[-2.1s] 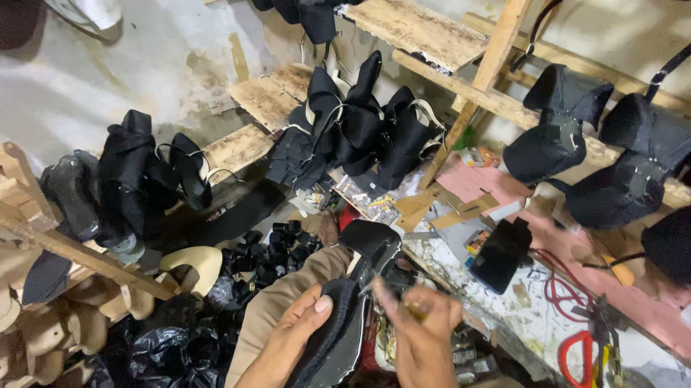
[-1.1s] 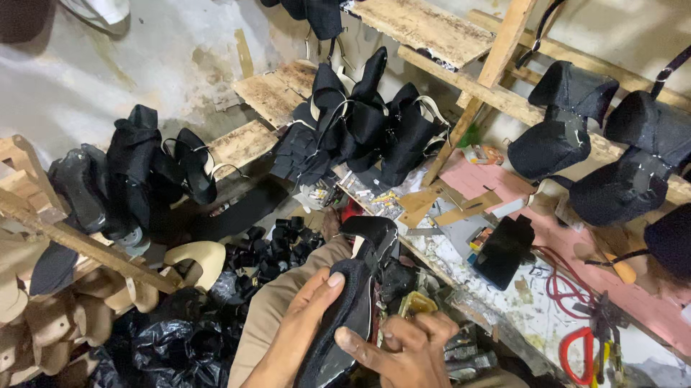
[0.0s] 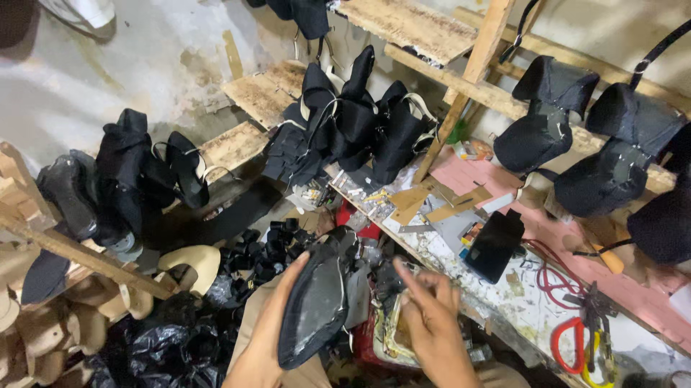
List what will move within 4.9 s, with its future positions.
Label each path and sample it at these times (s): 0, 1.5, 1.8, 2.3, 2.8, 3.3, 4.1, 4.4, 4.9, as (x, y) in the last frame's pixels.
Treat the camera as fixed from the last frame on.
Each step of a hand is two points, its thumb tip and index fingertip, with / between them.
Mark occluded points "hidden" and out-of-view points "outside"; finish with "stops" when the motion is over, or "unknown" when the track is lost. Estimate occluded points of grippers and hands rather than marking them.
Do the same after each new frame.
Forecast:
black shoe on a last: (318, 300) (350, 302) (345, 293) (341, 290) (344, 290) (334, 281) (345, 254) (319, 246) (332, 268)
left hand: (303, 262)/(323, 263) (345, 262)/(357, 270) (348, 251)/(359, 264) (341, 251)/(352, 263) (343, 249)/(350, 260) (328, 243)/(340, 242) (347, 268)/(355, 254) (307, 247)/(323, 251) (317, 285)/(324, 257)
right hand: (400, 315)/(388, 283) (386, 314)/(370, 278) (385, 315)/(355, 300) (360, 326)/(350, 313) (372, 328)/(339, 324) (369, 327)/(332, 317) (374, 272)/(424, 220) (393, 291)/(424, 240) (390, 337)/(407, 334)

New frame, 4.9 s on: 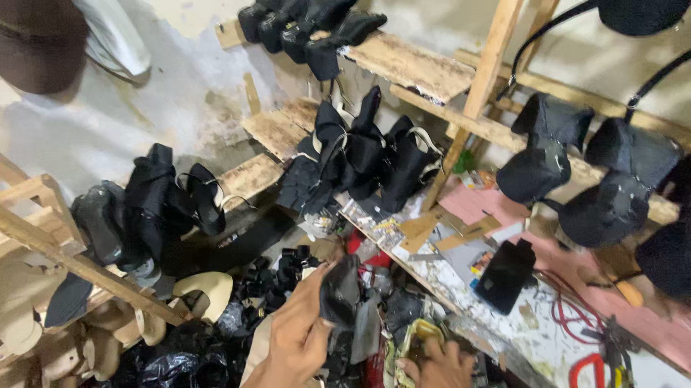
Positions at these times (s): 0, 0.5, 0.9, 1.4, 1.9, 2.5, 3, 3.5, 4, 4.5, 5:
black shoe on a last: (340, 295) (369, 315) (372, 328) (378, 334) (366, 346) (353, 341) (331, 341) (337, 346) (356, 352) (349, 360) (348, 352)
left hand: (325, 312)/(332, 284) (345, 329)/(366, 300) (349, 339)/(370, 307) (354, 344)/(369, 318) (351, 347)/(354, 360) (337, 317)/(353, 329) (317, 306)/(336, 315) (331, 313)/(349, 323) (356, 318)/(361, 342) (357, 314)/(366, 335) (355, 301)/(370, 319)
right hand: (400, 370)/(419, 367) (405, 363)/(403, 341) (399, 342)/(393, 318) (417, 332)/(396, 316) (424, 333)/(388, 325) (395, 345)/(379, 314) (411, 356)/(400, 326) (408, 370)/(428, 361) (406, 372)/(394, 325) (401, 357)/(369, 334) (401, 353)/(363, 344)

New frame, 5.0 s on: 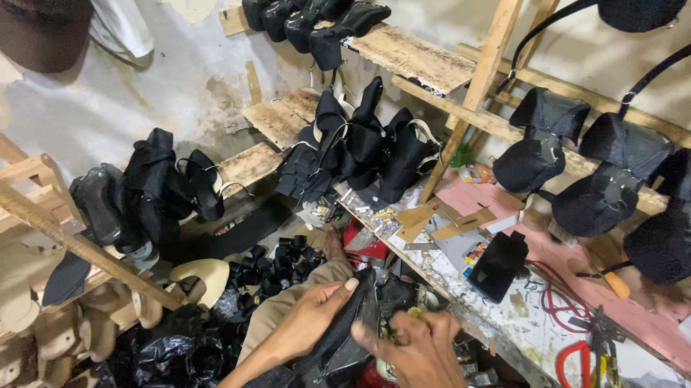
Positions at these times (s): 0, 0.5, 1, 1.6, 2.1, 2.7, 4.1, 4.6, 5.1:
black shoe on a last: (343, 336) (342, 327) (340, 309) (344, 317) (342, 320) (340, 312) (343, 316) (350, 329) (333, 317)
left hand: (351, 287)/(366, 305) (344, 266)/(357, 290) (329, 252)/(337, 272) (343, 262)/(353, 288) (345, 263)/(354, 289) (332, 251)/(340, 275) (333, 271)/(356, 280) (341, 296)/(363, 309) (321, 251)/(343, 263)
right hand: (394, 339)/(358, 327) (367, 363)/(352, 336) (357, 359)/(338, 346) (370, 349)/(347, 341) (394, 324)/(366, 312) (379, 335)/(360, 314) (364, 351)/(334, 341) (405, 312)/(358, 294) (380, 341)/(344, 311)

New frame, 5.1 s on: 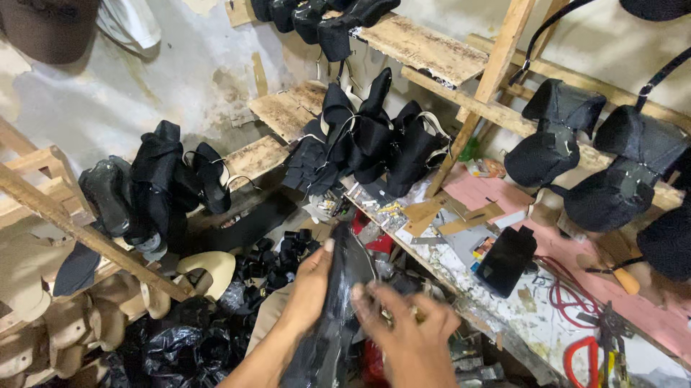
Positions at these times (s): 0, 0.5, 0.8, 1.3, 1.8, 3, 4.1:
black shoe on a last: (339, 310) (325, 258) (332, 239) (353, 111) (333, 66) (406, 46) (394, 45)
left hand: (328, 244)/(350, 257) (292, 206)/(312, 216) (300, 182)/(321, 194) (336, 186)/(337, 171) (281, 95)/(301, 81) (366, 69)/(374, 76) (214, 215)/(194, 198)
right hand: (387, 335)/(351, 305) (348, 329)/(413, 267) (342, 296)/(423, 246) (347, 176)/(437, 144) (429, 236)/(464, 211) (433, 241)/(464, 215) (238, 226)/(232, 182)

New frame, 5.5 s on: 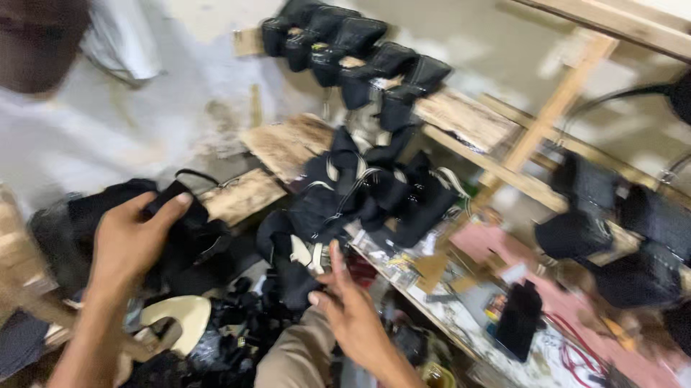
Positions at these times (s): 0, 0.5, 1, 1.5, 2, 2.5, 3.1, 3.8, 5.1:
black shoe upper with strap: (289, 259) (437, 321) (502, 286) (501, 283) (505, 276) stops
bunch of black shoe uppers: (181, 228) (373, 293) (475, 254) (466, 281) stops
black shoe uppers with cream lining: (343, 167) (343, 167) (343, 167) (343, 167) (345, 165) (345, 177) (344, 211) (258, 345) (220, 356)
left hand: (180, 206)/(170, 214) (332, 308)/(324, 305) (466, 320)/(453, 311) (461, 349)/(456, 311) (370, 232)/(364, 190) (350, 225)/(348, 188) (335, 235)/(333, 205) (247, 376)/(230, 363) (225, 337)/(211, 330)
right hand: (316, 301)/(339, 244) outside/(531, 377) (488, 338)/(525, 327) (469, 332)/(517, 322) (378, 211)/(394, 162) (388, 206)/(413, 152) (388, 199)/(407, 151) (403, 205)/(434, 159) (421, 219)/(429, 171)

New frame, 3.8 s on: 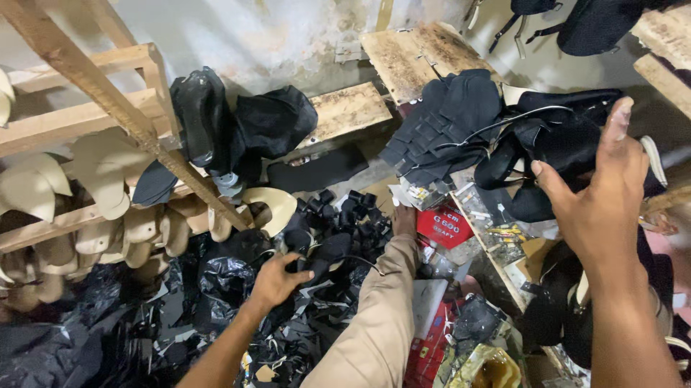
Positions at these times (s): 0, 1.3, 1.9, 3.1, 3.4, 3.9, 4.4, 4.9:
black shoe uppers with cream lining: (324, 257) (291, 253) (282, 247) stops
stack of black shoe uppers: (625, 183) (625, 183) (621, 167) (278, 255) hidden hidden hidden hidden
left hand: (309, 278)/(298, 261) (299, 239)/(289, 228) (549, 221)/(552, 169) (296, 298)/(267, 264) (335, 242)/(322, 221) (493, 190)/(527, 135) (500, 161)/(513, 151) (507, 154)/(521, 142)
right hand: (536, 170)/(624, 116) (552, 195)/(598, 134) (579, 195)/(626, 137) (299, 290)/(290, 245) (412, 227)/(427, 196) (533, 234)/(554, 183) (530, 209)/(574, 161) (551, 212)/(606, 164)

